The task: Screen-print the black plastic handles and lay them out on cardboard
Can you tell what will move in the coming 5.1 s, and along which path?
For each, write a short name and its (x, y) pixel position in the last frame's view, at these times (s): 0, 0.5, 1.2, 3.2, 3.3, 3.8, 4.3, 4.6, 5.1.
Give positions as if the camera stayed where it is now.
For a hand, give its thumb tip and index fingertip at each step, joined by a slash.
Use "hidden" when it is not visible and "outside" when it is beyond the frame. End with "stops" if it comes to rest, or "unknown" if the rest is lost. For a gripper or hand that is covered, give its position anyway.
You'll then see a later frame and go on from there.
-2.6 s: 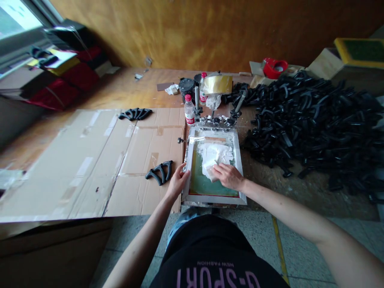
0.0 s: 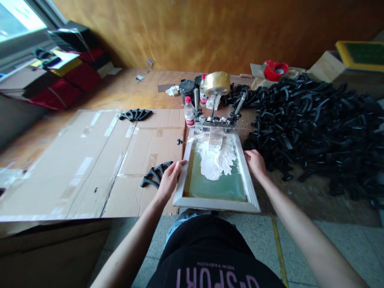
screen-printing frame: (216, 170) (213, 167) (216, 168) (218, 164) (214, 166) (214, 166) (214, 168) (227, 139) (236, 120)
small squeegee: (215, 141) (214, 174) (215, 135) (213, 140) (213, 140) (214, 175) (211, 146) (215, 118) (215, 118)
black plastic handle: hidden hidden hidden hidden hidden hidden hidden (214, 169) (203, 173)
left hand: (181, 163)/(186, 161) (188, 172)/(186, 166) (181, 161)/(184, 159) (179, 159)/(185, 157) (185, 171)/(184, 164) (187, 173)/(186, 167) (185, 169)/(184, 163) (165, 129)/(182, 133) (205, 179)/(211, 182)
right hand: (244, 149)/(241, 145) (220, 172)/(214, 174) (220, 137)/(218, 124) unknown

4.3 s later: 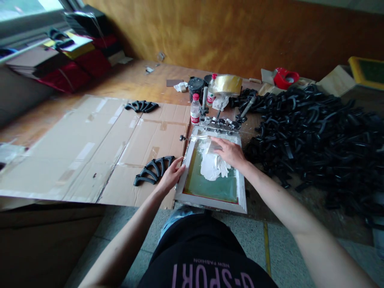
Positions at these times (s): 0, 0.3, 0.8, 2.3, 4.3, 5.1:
screen-printing frame: (213, 168) (230, 142) (240, 125) stops
small squeegee: (215, 146) (224, 113) stops
bunch of black plastic handles: (163, 165) (163, 165) (163, 165) (142, 156) (141, 119) (141, 119)
black plastic handle: (150, 172) (150, 172) (150, 172) (132, 160) (130, 119) (130, 119)
black plastic handle: (144, 179) (144, 179) (144, 179) (126, 167) (124, 120) (124, 120)
black plastic handle: hidden (217, 168) (205, 170) (170, 163) stops
left hand: (187, 165)/(185, 159) (174, 122)/(189, 129) (206, 176)/(210, 181) (155, 171)/(150, 163) unknown
right hand: (215, 152)/(213, 141) (254, 129)/(254, 127) (210, 172)/(212, 174) (156, 170)/(154, 168) (298, 157)/(304, 162) (270, 162)/(275, 153)

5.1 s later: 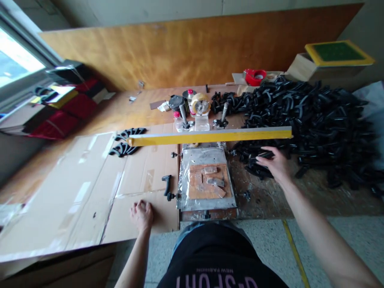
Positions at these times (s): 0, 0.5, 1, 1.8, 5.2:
screen-printing frame: (207, 136) (207, 136) (212, 134) (207, 177) (205, 176)
small squeegee: (202, 123) (202, 123) (202, 123) (207, 184) (199, 145)
black plastic handle: (264, 155) (204, 178) (143, 190) stops
right hand: (257, 158)/(261, 149) (216, 176)/(220, 177) (201, 200)/(196, 191) (212, 180)/(209, 184) (226, 163)/(224, 156)

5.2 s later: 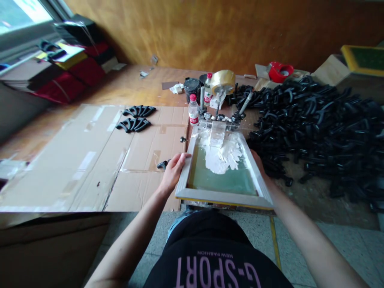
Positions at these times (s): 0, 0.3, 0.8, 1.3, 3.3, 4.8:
screen-printing frame: (222, 164) (216, 164) (216, 165) (223, 163) (222, 166) (243, 120)
small squeegee: (218, 132) (216, 142) (217, 165) (222, 131) stops
left hand: (186, 155)/(191, 157) (191, 169)/(188, 162) (191, 169)/(189, 164) (178, 149)/(190, 153) (183, 159)/(189, 158) (176, 119)/(188, 121)
right hand: (238, 156)/(235, 149) (217, 148)/(216, 137) (224, 168)/(218, 169) (242, 126)/(244, 118) (248, 150)/(242, 150) (234, 154)/(237, 154)

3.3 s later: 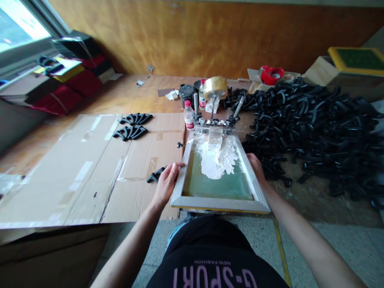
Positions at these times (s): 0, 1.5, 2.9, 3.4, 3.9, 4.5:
screen-printing frame: (217, 170) (234, 125) (234, 122) (213, 170) (213, 170) (220, 163)
small squeegee: (215, 138) (215, 138) (215, 138) (215, 138) (216, 175) (215, 110)
left hand: (178, 165)/(184, 164) (167, 127)/(180, 127) (168, 126)/(179, 129) (187, 177)/(183, 168) (188, 177)/(185, 169) (169, 151)/(184, 154)
right hand: (244, 153)/(238, 153) (230, 157)/(234, 158) (216, 173)/(210, 172) (228, 148)/(228, 136) (218, 175)/(217, 178) (239, 125)/(241, 120)

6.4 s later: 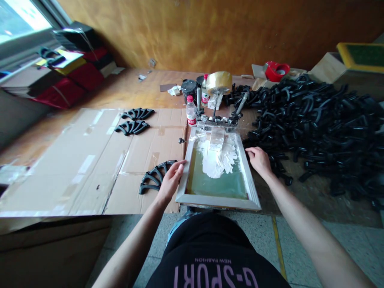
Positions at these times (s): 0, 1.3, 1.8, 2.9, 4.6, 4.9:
screen-printing frame: (217, 168) (224, 157) (250, 121) (250, 121) (250, 121) (222, 123)
black plastic handle: (172, 165) (172, 165) (172, 165) (153, 164) (145, 139) (145, 139)
black plastic handle: (164, 169) (164, 169) (164, 169) (145, 165) (140, 138) (140, 138)
black plastic handle: (158, 174) (158, 174) (158, 174) (137, 166) (133, 139) (133, 139)
black plastic handle: (152, 179) (152, 179) (152, 179) (121, 167) (127, 140) (127, 140)
black plastic handle: (149, 187) (149, 187) (149, 187) (112, 173) (120, 142) (120, 142)
black plastic handle: hidden hidden (209, 163) (172, 166) (172, 166) hidden
black plastic handle: hidden hidden hidden hidden (245, 156) (216, 164)
left hand: (183, 165)/(185, 161) (170, 145)/(184, 147) (199, 168)/(205, 170) (145, 177)/(142, 176) (162, 156)/(160, 154) (174, 117)/(184, 124)
right hand: (245, 147)/(240, 143) (243, 125)/(243, 123) (212, 169)/(214, 170) (158, 179)/(156, 173) (241, 158)/(241, 153) (207, 174)/(208, 165)

